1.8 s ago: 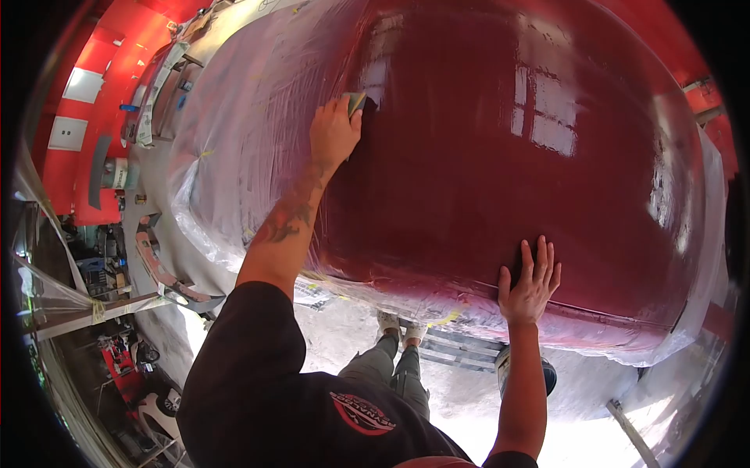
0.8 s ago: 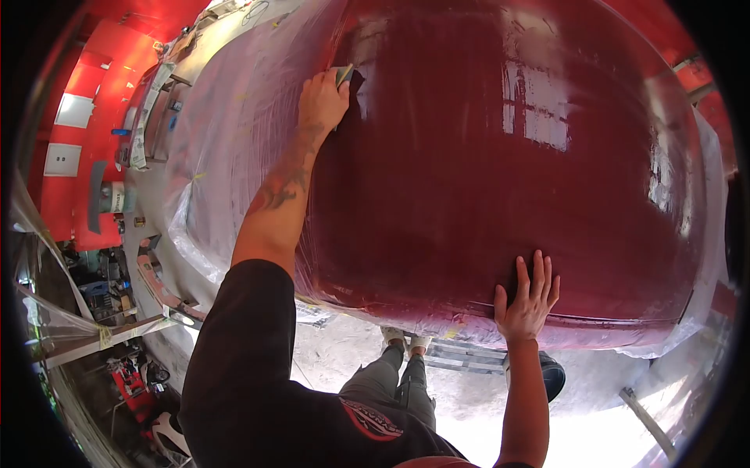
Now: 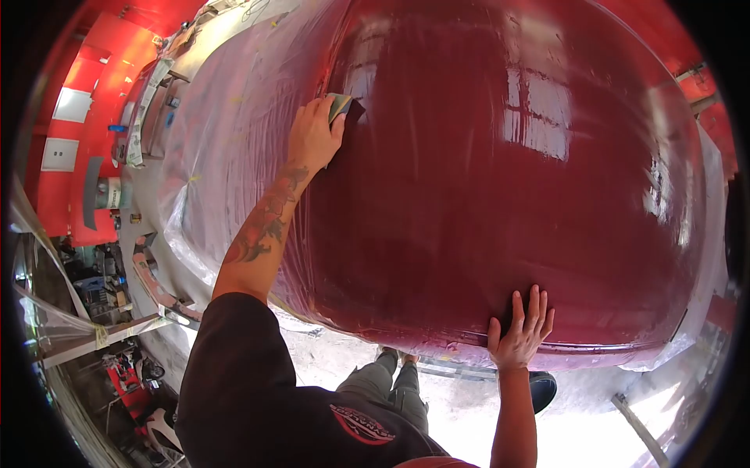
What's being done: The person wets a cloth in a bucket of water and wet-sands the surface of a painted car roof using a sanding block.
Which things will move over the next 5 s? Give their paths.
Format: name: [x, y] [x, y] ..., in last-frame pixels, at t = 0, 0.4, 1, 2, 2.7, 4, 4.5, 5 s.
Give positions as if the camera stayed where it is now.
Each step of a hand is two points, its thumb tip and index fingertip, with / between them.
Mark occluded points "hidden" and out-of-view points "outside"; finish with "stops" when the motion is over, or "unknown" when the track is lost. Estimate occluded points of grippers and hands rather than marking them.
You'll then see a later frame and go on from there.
green sanding block with sandpaper: [336, 109] [343, 83] [348, 65] [380, 134] [390, 257] [485, 306] [441, 293] [354, 224]
left hand: [341, 113]/[332, 96] [345, 88]/[336, 71] [352, 72]/[341, 58] [383, 148]/[383, 121] [388, 271]/[399, 252] [481, 317]/[500, 301] [440, 306]/[451, 288] [364, 236]/[353, 212]

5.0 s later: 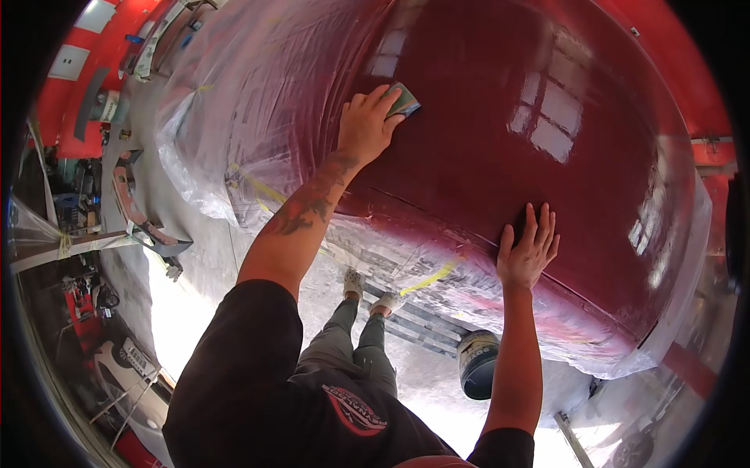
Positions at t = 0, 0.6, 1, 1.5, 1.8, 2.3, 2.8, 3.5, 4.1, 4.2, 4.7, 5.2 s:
green sanding block with sandpaper: [396, 103] [370, 140] [367, 137] [412, 161] [418, 36] [428, 41] [418, 34] [415, 9] [415, 2] [420, 14] [420, 40] [421, 37]
left hand: [402, 117]/[399, 91] [378, 155]/[368, 132] [373, 148]/[365, 121] [409, 174]/[421, 146] [419, 46]/[416, 26] [426, 52]/[430, 33] [418, 40]/[419, 21] [415, 16]/[413, 1] [419, 8]/outside [421, 21]/[418, 7] [420, 43]/[420, 23] [430, 51]/[419, 28]

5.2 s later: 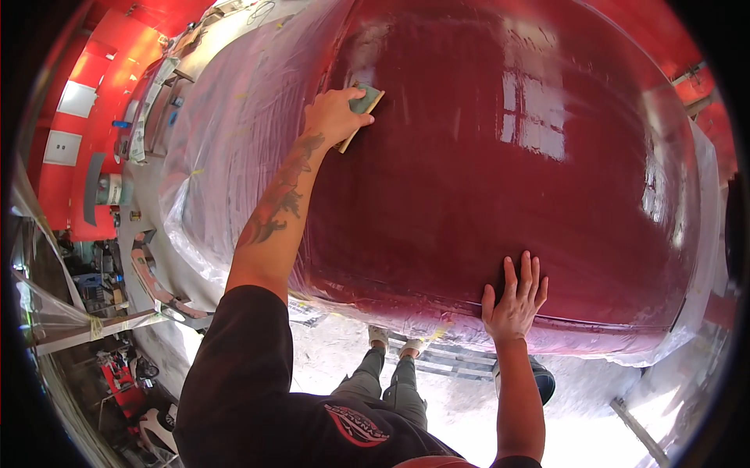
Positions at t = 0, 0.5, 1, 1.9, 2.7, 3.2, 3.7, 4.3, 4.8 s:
green sanding block with sandpaper: [361, 108] [360, 186] [332, 149] [363, 69] [357, 31] [401, 28] [403, 24] [416, 24] [411, 20]
left hand: [373, 122]/[358, 96] [369, 195]/[361, 171] [340, 156]/[331, 137] [362, 80]/[360, 61] [364, 38]/[360, 26] [401, 36]/[402, 22] [403, 31]/[407, 17] [414, 32]/[416, 18] [408, 29]/[408, 15]

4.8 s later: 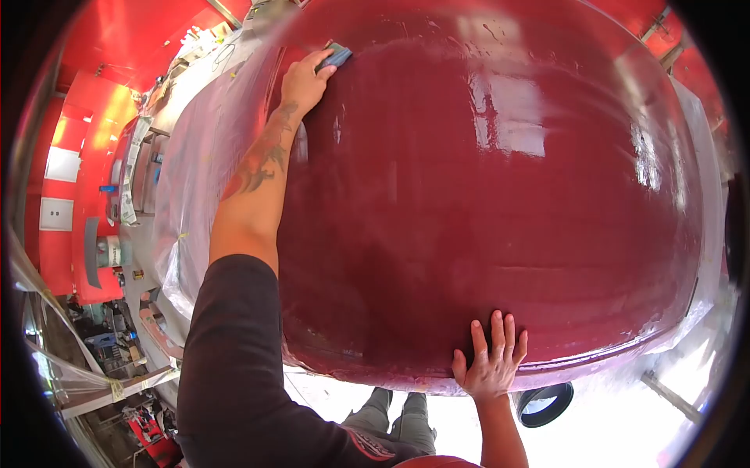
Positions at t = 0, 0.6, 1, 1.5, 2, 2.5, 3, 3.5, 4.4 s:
green sanding block with sandpaper: [333, 57] [322, 86] [318, 60] [338, 57] [357, 47] [397, 48] [448, 61] [451, 56] [317, 75]
left hand: [331, 70]/[329, 52] [320, 102]/[322, 80] [319, 74]/[318, 57] [339, 72]/[340, 53] [356, 60]/[356, 45] [396, 62]/[399, 43] [445, 78]/[452, 59] [448, 67]/[449, 46] [319, 83]/[315, 65]

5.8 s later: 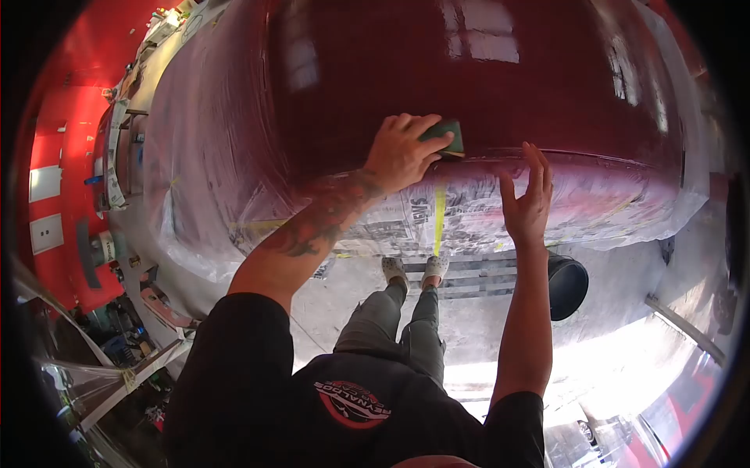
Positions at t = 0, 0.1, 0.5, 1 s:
green sanding block with sandpaper: [438, 138] [467, 137] [342, 139] [581, 227]
left hand: [436, 156]/[450, 138] [464, 154]/[478, 138] [345, 158]/[355, 139] [588, 230]/[607, 197]
right hand: [506, 172]/[527, 144] [525, 214]/[536, 190] [504, 399]/[510, 398] [510, 390]/[521, 384]

